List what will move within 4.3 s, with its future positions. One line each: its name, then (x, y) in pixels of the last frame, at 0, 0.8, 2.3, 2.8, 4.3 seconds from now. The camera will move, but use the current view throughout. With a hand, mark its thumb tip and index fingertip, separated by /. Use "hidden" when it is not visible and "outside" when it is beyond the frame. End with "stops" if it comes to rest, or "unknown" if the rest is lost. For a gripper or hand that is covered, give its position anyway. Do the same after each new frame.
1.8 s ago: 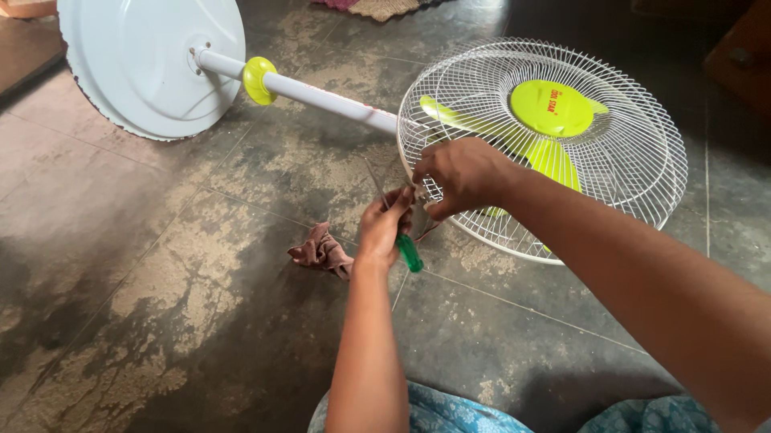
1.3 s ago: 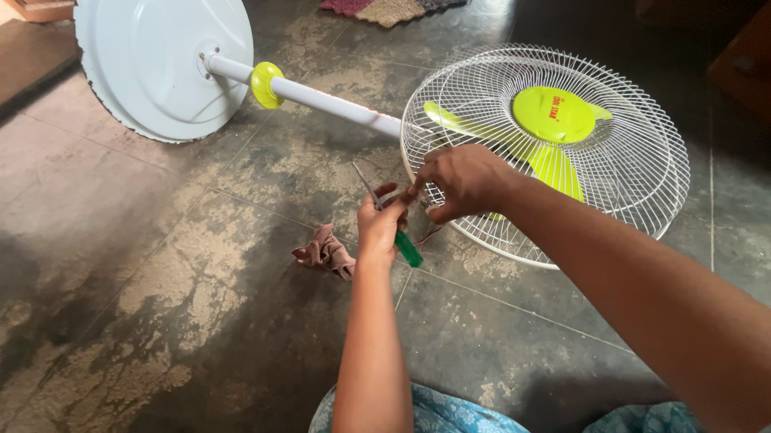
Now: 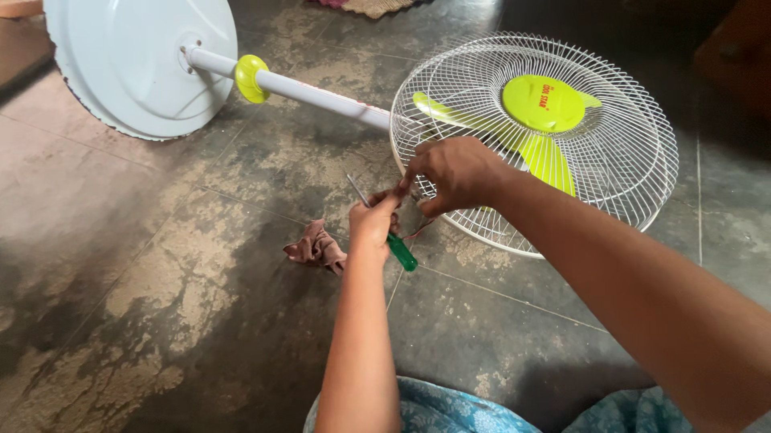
left hand: (402, 184)/(401, 193) (401, 191)/(406, 195) (367, 174)/(387, 202) (403, 186)/(399, 200) (396, 186)/(401, 190)

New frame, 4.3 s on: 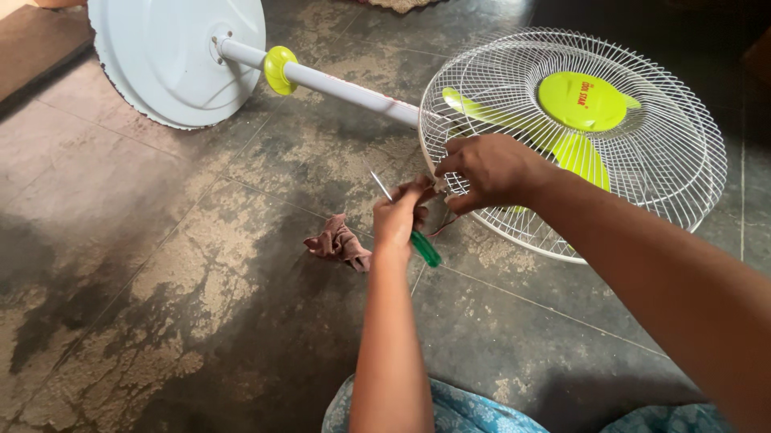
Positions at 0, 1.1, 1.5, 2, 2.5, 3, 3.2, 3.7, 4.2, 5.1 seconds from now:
green-handled screwdriver: (408, 225) (408, 212) (409, 213) (398, 214) (411, 216) (410, 218) (411, 217) (410, 221) (413, 219) (400, 209)
left hand: (422, 180)/(426, 185) (427, 177)/(433, 189) (428, 183)/(431, 192) (427, 183)/(421, 193) (427, 185)/(432, 192) (426, 178)/(428, 188) (427, 179)/(429, 187) (427, 179)/(428, 190) (428, 183)/(432, 190) (427, 187)/(422, 201)

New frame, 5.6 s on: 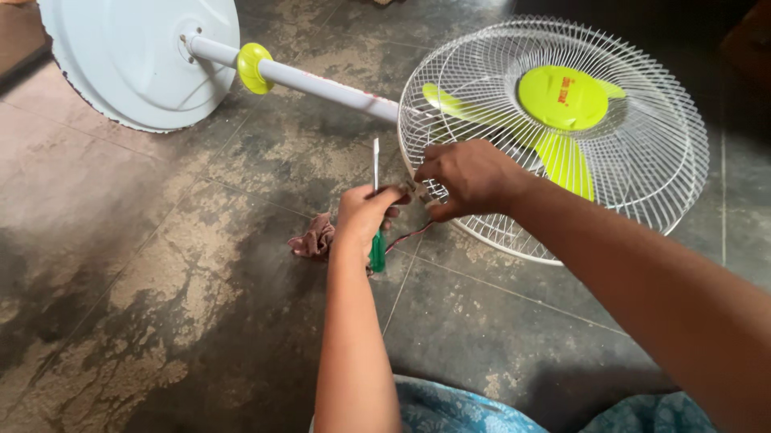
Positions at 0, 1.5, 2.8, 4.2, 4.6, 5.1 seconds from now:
green-handled screwdriver: (377, 214) (408, 222) (388, 209) (388, 205) (392, 210) (401, 227)
left hand: (399, 190)/(403, 194) (413, 187)/(417, 184) (409, 183)/(390, 179) (412, 179)/(385, 185) (415, 174)/(399, 177) (411, 192)/(416, 190)

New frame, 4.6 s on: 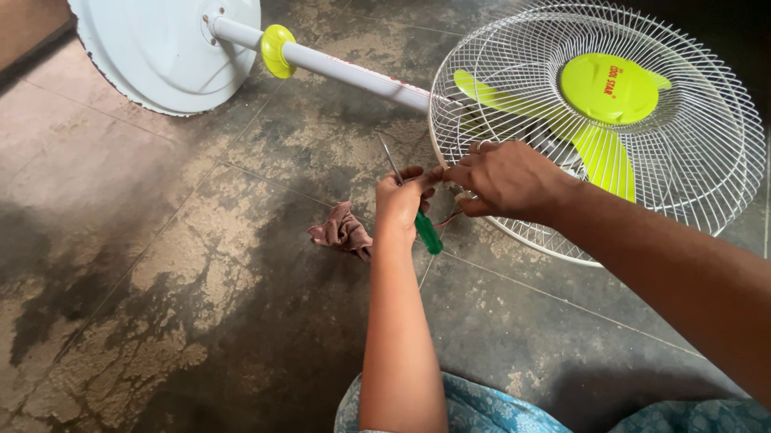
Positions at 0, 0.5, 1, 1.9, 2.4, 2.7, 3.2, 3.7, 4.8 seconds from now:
white and lime-green pedestal fan: (442, 106) (443, 110) (445, 108) (459, 113) (482, 108) stops
green-handled screwdriver: (413, 204) (422, 221) (430, 226) (456, 236) (480, 219) (483, 222) (505, 223) (599, 267) (591, 258)
left hand: (439, 168)/(421, 171) (434, 187)/(439, 185) (410, 189)/(426, 195) (452, 189)/(462, 188) (482, 177)/(492, 172) (485, 179)/(496, 173) (492, 177)/(496, 170) (488, 166)/(489, 172) (491, 170)/(489, 176)
right hand: (463, 211)/(452, 173) (456, 204)/(451, 176) (459, 199)/(446, 171) (483, 218)/(472, 190) (525, 201)/(497, 172) (516, 200)/(500, 162) (519, 247)/(520, 214) (598, 278)/(603, 260) (592, 261)/(589, 247)

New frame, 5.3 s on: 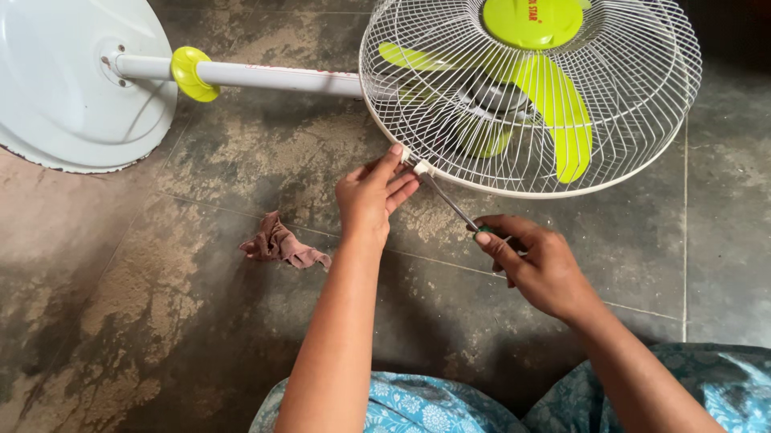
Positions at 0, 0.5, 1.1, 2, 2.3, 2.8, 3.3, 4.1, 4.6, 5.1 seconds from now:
green-handled screwdriver: (479, 231) (485, 219) (488, 226) (488, 220) (486, 221) (486, 220) (488, 219) (482, 221) (478, 221) (487, 208)
right hand: (480, 240)/(479, 225) (485, 231)/(486, 213) (493, 226)/(496, 228) (480, 229)/(494, 218) (477, 230)/(498, 225) (485, 215)/(494, 246) (486, 227)/(497, 219) (485, 235)/(490, 219) (482, 230)/(483, 220) (505, 226)/(485, 207)

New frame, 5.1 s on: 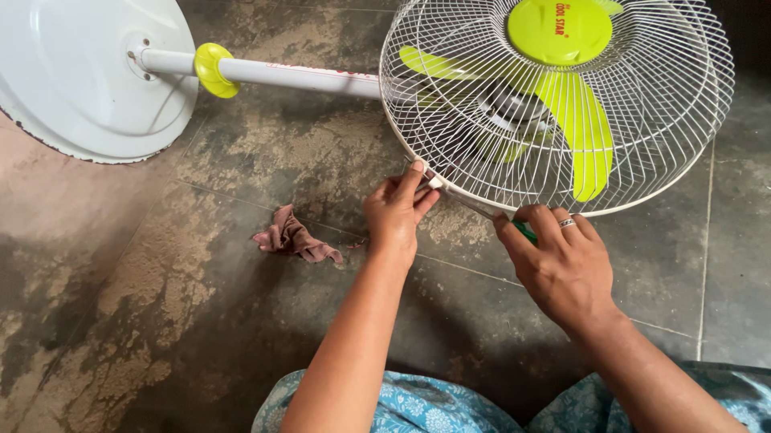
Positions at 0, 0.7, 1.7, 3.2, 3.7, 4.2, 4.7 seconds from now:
green-handled screwdriver: (504, 221) (427, 170) (410, 171) (418, 163) stops
left hand: (419, 166)/(416, 178) (411, 171)/(413, 170) (412, 175)/(420, 170) (405, 155)/(414, 158) (405, 153)/(418, 156) (409, 155)/(422, 156) (399, 151)/(411, 158)
right hand: (520, 241)/(502, 221) (433, 188)/(425, 160) (437, 193)/(413, 168) (441, 179)/(402, 159) (436, 176)/(396, 165) (438, 176)/(399, 159) (430, 178)/(406, 166)

